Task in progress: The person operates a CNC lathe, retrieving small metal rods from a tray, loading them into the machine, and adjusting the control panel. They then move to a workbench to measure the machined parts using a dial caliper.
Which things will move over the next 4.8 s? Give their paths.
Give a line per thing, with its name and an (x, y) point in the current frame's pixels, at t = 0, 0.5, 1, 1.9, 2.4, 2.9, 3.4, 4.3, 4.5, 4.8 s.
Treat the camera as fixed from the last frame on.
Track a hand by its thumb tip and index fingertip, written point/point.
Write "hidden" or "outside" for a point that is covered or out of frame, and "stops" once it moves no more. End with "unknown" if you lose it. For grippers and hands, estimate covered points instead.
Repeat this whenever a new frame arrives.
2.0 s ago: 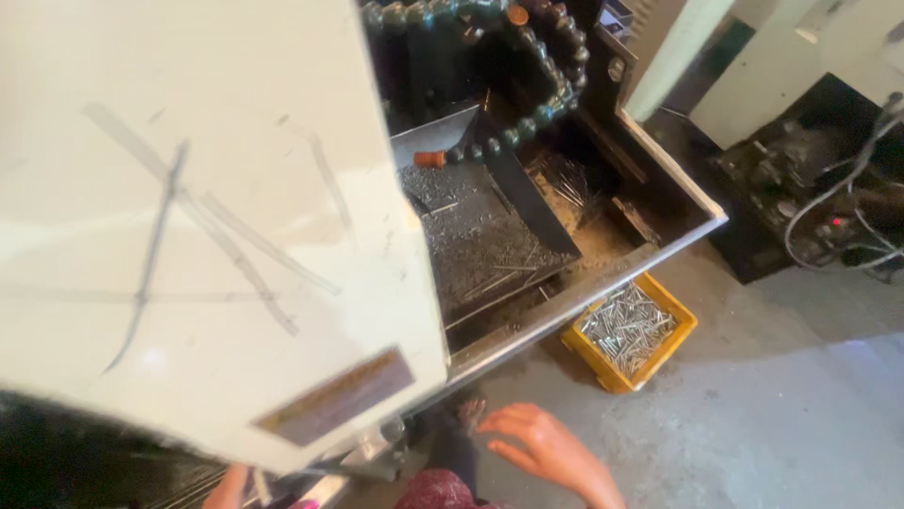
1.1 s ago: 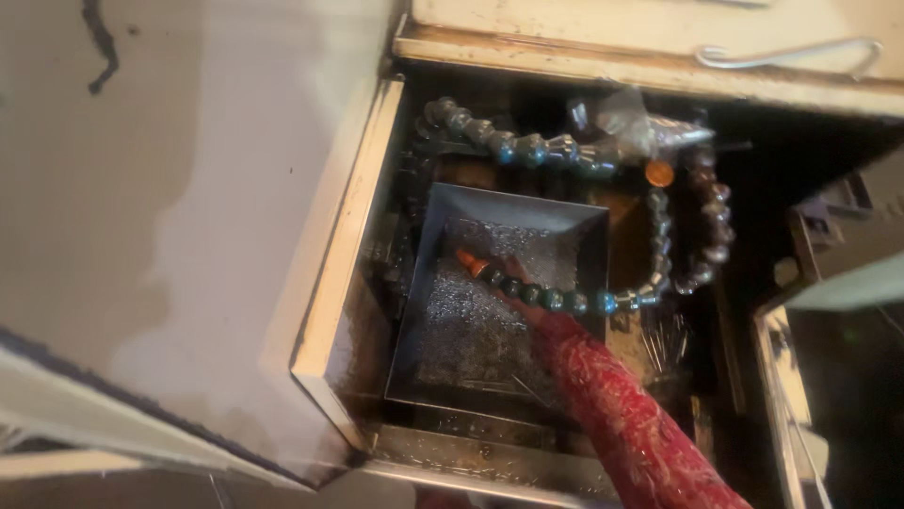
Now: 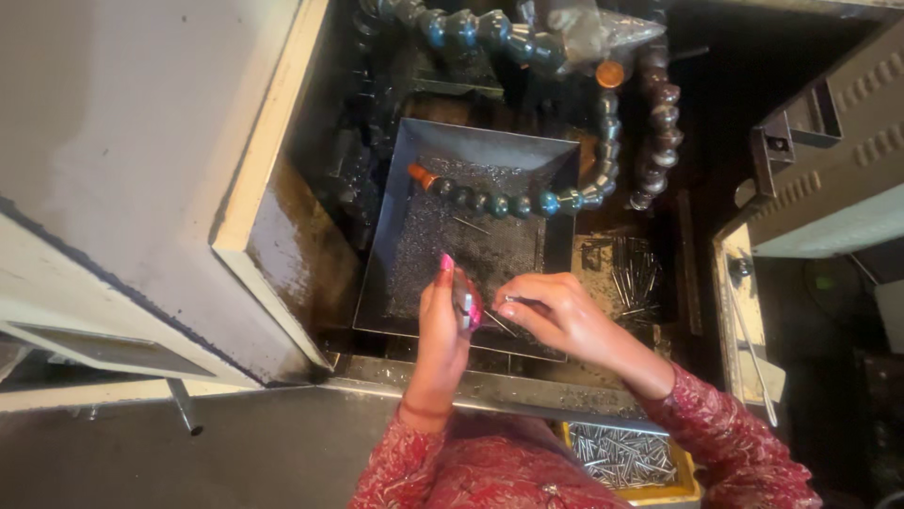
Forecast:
small flat metal gauge: (465, 304) (474, 320) (475, 328) (497, 341) (485, 335) (485, 334) (480, 327) (475, 335) (480, 339) (491, 354)
small machined metal rod: (520, 300) (518, 309) (493, 323) (504, 322) (500, 321) (494, 334) (483, 335) (477, 342) (484, 345) hidden
left hand: (445, 271)/(462, 293) (446, 281)/(470, 308) (455, 289)/(475, 315) (485, 308)/(501, 332) (468, 295)/(477, 318) (476, 293)/(481, 315) (477, 292)/(477, 317) (478, 305)/(475, 326) (483, 307)/(480, 332) (495, 320)/(492, 340)
right hand: (502, 311)/(502, 305) (515, 313)/(507, 304) (504, 331)/(489, 320) (512, 319)/(509, 315) (504, 325)/(500, 320) (497, 342)/(495, 328) (488, 339)/(491, 327) (481, 346)/(484, 343) (483, 351)/(491, 349) (478, 373)/(492, 371)

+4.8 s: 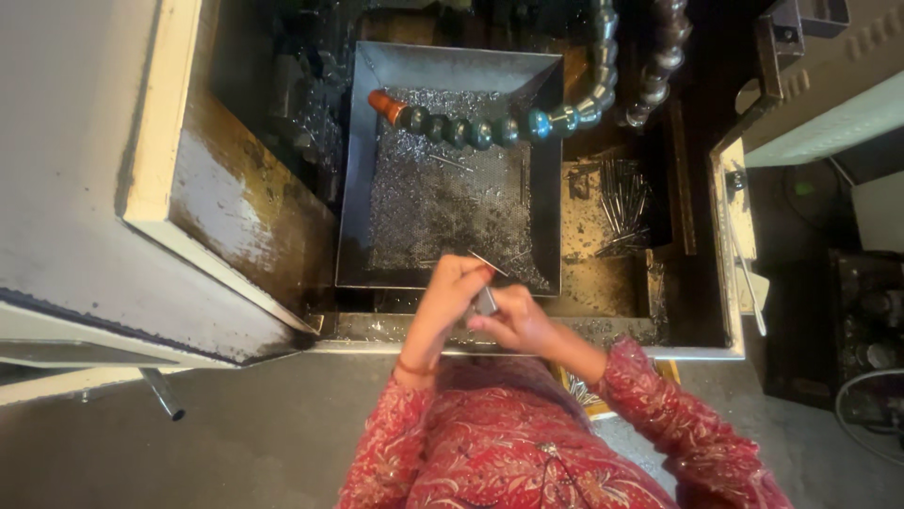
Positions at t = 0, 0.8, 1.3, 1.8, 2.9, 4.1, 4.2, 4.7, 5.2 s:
small flat metal gauge: (484, 298) (412, 293) (404, 289) (433, 282) (440, 284) hidden hidden hidden hidden
small machined metal rod: (451, 163) (424, 196) (410, 213) (437, 279) (440, 294) (455, 211) stops
left hand: (485, 262)/(484, 283) (407, 271)/(394, 296) (379, 258)/(391, 287) (413, 249)/(423, 264) (436, 247)/(440, 270) (401, 289)/(395, 310) (402, 292)/(393, 314) (393, 300)/(386, 320) (395, 300)/(387, 320)
right hand: (473, 319)/(487, 316) (449, 163)/(452, 164) (423, 213)/(413, 219) (443, 291)/(438, 285) (448, 303)/(447, 299) (425, 208)/(409, 202) (410, 171)/(396, 165) (388, 127)/(384, 125) (388, 118)/(388, 94)

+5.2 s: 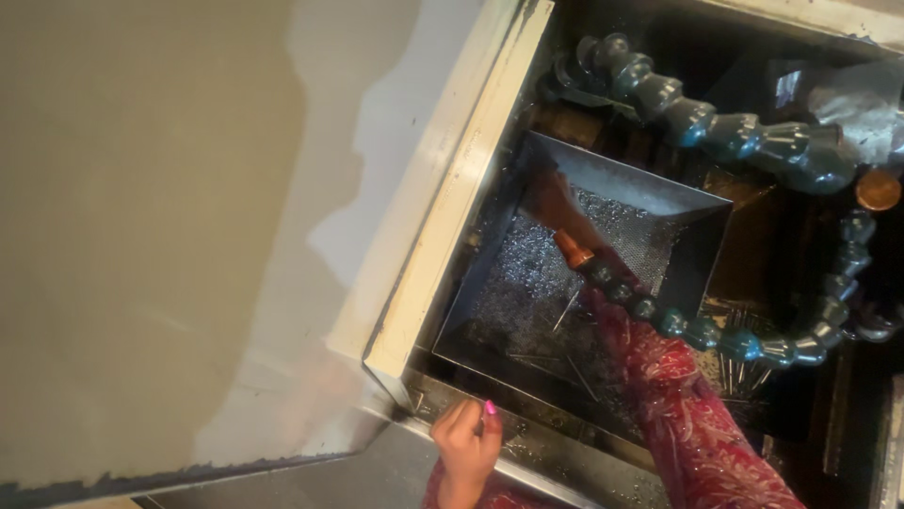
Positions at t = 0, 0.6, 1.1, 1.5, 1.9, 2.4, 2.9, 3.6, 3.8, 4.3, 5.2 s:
small flat metal gauge: hidden hidden hidden (499, 427) (517, 384) (559, 402) (561, 420) (551, 454) (538, 459) outside (53, 485)
small machined metal rod: hidden hidden hidden (506, 279) (532, 399) (575, 428) (570, 442) (555, 488) (545, 498) outside outside
left hand: (494, 408)/(478, 422) (492, 406)/(478, 422) (489, 405)/(475, 426) (482, 400)/(472, 419) (500, 341)/(507, 369) (561, 358)/(561, 383) (571, 380)/(566, 408) (557, 412)/(556, 441) (536, 411)/(532, 440) (370, 471)/(378, 502) (12, 474)/(38, 471)
right hand: (526, 201)/(534, 178) (511, 245)/(514, 205) (503, 291)/(488, 277) (507, 282)/(507, 266) (563, 408)/(548, 393) (583, 440)/(582, 423) (572, 458)/(572, 446) (569, 495)/(569, 502) (551, 500)/(558, 493) outside outside

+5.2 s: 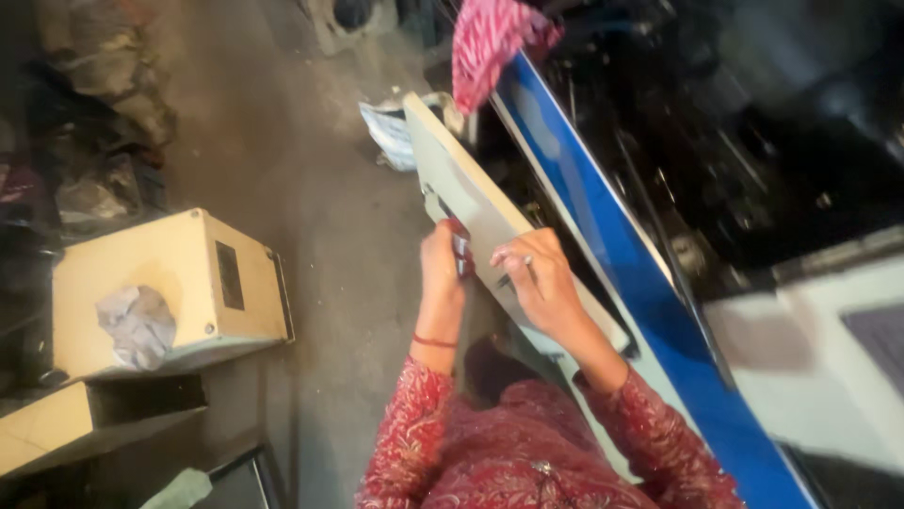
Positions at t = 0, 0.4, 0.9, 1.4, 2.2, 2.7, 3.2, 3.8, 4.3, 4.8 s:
small flat metal gauge: (460, 253) (485, 181) (558, 112) (577, 120) hidden hidden hidden hidden hidden hidden
small machined metal rod: (514, 271) (519, 179) (596, 128) (726, 93) outside outside outside outside outside outside
left hand: (447, 223)/(460, 235) (482, 138)/(482, 157) (565, 71)/(558, 90) (595, 98)/(571, 104) (590, 116)/(573, 112) (595, 115)/(575, 112) (596, 111)/(573, 108) (595, 113)/(573, 111) (594, 112)/(575, 110) (593, 116)/(570, 117)
right hand: (510, 258)/(504, 263) (527, 179)/(523, 173) (588, 127)/(605, 115) (768, 67)/(766, 56) outside outside outside outside outside outside

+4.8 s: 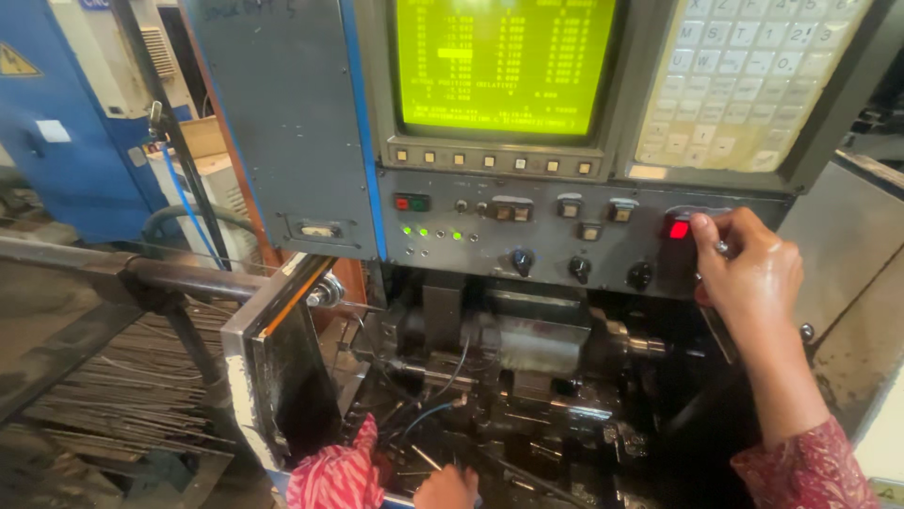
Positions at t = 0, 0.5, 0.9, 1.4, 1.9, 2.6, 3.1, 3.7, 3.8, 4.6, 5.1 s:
small machined metal rod: (722, 249) (723, 250) (738, 208) (752, 153) (709, 278) (737, 229) (828, 151) (830, 133) (823, 141) (786, 84) (816, 157)
left hand: (471, 471)/(452, 487) (474, 475)/(453, 482) (476, 472)/(457, 481) (474, 479)/(451, 484) (476, 473)/(458, 482) (477, 474)/(456, 482) (475, 474)/(459, 472) stops
right hand: (697, 220)/(713, 233) (696, 220)/(711, 235) (705, 185)/(743, 200) (722, 122)/(759, 74) (676, 241)/(733, 245) (696, 196)/(752, 204) (797, 112)/(839, 73) (791, 103)/(846, 47) (788, 111)/(836, 47) (746, 68)/(796, 27) (755, 134)/(793, 69)

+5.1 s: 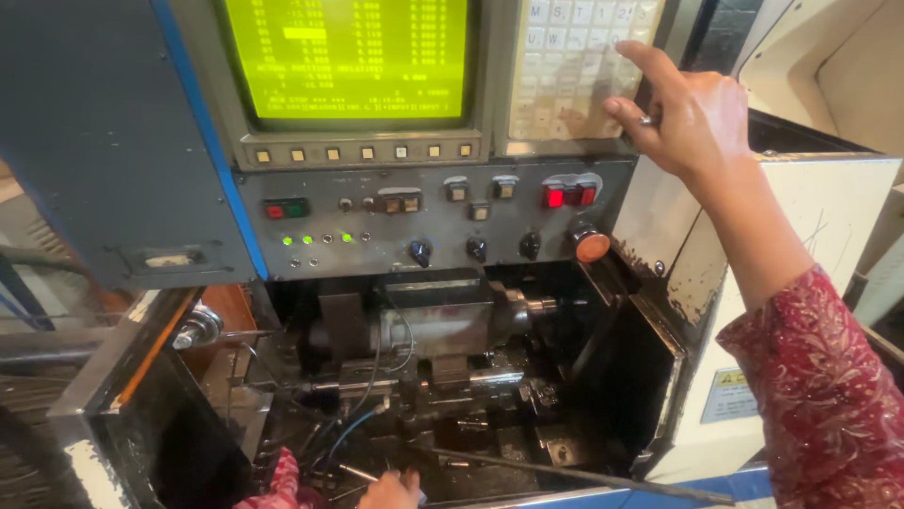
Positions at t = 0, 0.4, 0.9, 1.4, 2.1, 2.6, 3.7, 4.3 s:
small flat metal gauge: hidden (417, 497) (416, 497) (420, 493) (414, 494) (416, 494) (414, 492) outside
small machined metal rod: (647, 122) (622, 137) (461, 261) (446, 235) (459, 264) (594, 260) (515, 463) outside
left hand: (413, 468)/(393, 474) (411, 473)/(393, 482) (410, 470)/(394, 490) (413, 469)/(399, 491) (410, 474)/(395, 495) (408, 470)/(390, 493) (419, 484)/(398, 503) outside
right hand: (600, 105)/(620, 45) (572, 122)/(601, 110) (438, 247)/(423, 183) (427, 222)/(403, 154) (449, 239)/(418, 191) (563, 233)/(582, 198) (506, 466)/(517, 468) outside

